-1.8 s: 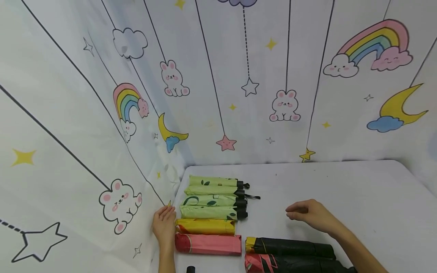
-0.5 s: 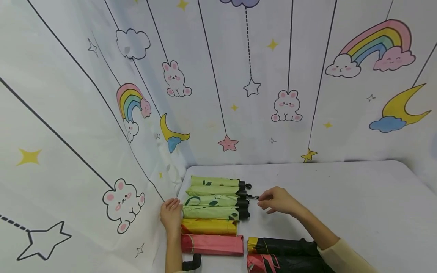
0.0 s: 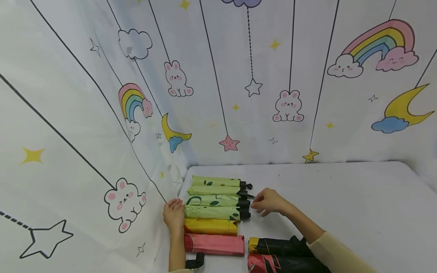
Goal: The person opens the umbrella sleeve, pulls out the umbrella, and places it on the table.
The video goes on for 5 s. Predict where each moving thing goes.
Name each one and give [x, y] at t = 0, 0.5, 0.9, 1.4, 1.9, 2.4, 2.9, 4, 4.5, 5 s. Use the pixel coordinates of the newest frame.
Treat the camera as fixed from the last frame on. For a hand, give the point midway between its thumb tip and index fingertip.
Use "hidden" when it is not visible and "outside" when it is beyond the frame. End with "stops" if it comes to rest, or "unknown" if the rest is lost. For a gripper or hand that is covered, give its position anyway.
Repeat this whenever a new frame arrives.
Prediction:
right hand: [253, 208] [250, 215] [248, 215] [247, 212] [241, 211] [238, 208] [239, 207] [244, 207] [247, 207] [249, 207]

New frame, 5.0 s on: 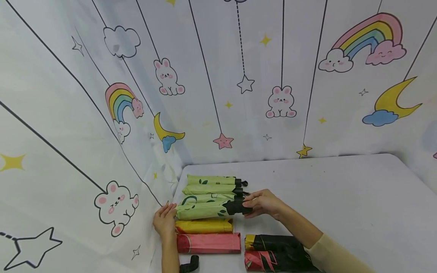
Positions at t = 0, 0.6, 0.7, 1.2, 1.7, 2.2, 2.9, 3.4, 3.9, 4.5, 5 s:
black folded umbrella with yellow tip: [237, 207] [238, 207] [239, 207] [241, 206] [243, 205] [244, 207] [246, 206] [248, 207] [251, 207] [257, 208] [262, 208]
right hand: [244, 205] [247, 204] [248, 203] [253, 203] [257, 202] [259, 204] [265, 204] [270, 204] [275, 204] [283, 206] [291, 207]

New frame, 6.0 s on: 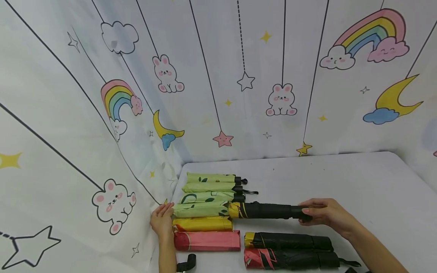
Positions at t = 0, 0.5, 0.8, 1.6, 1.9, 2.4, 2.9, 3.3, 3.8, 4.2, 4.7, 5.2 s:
black folded umbrella with yellow tip: [269, 211] [276, 219] [278, 221] [280, 225] stops
left hand: [168, 206] [169, 205] [169, 205] [170, 204] [171, 204] [170, 202] [171, 195] [175, 192] [177, 194] [179, 194] [179, 197] [180, 199]
right hand: [303, 210] [311, 218] [313, 220] [311, 225] [308, 220] [290, 206] [271, 195] [259, 195] [250, 195] [245, 197] [243, 202] [244, 201]

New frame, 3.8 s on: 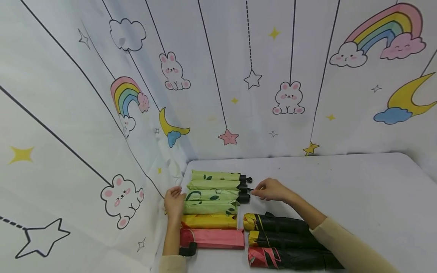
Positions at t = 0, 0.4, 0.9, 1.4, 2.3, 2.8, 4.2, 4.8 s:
right hand: [255, 194] [250, 196] [248, 201] [249, 200] [243, 192] [242, 194] [247, 192] [249, 192]

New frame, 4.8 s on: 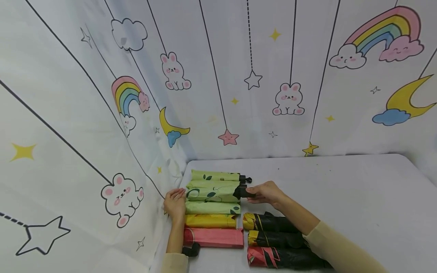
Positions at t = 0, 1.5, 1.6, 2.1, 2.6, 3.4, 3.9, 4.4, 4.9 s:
black folded umbrella with green tip: [244, 193] [247, 193] [247, 193] [249, 193] [251, 193] [253, 194] [254, 193] [257, 194] [261, 195]
right hand: [248, 192] [260, 191] [261, 190] [265, 191] [267, 191] [271, 191] [275, 191] [281, 191] [288, 192]

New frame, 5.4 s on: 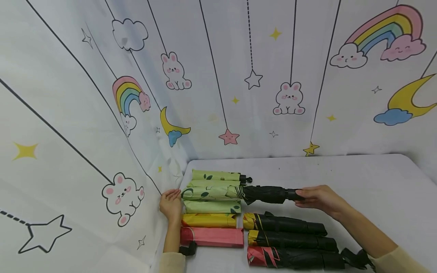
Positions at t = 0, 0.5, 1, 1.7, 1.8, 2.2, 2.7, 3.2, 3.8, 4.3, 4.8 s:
black folded umbrella with green tip: [267, 195] [273, 196] [277, 198] [281, 204] [282, 206] stops
left hand: [177, 193] [177, 193] [177, 193] [179, 194] [179, 193] [181, 193] [181, 190] [183, 185] [185, 183] stops
right hand: [299, 194] [305, 196] [312, 199] [317, 205] [317, 206] [319, 212] [313, 209] [297, 195] [272, 188] [263, 186] [256, 190]

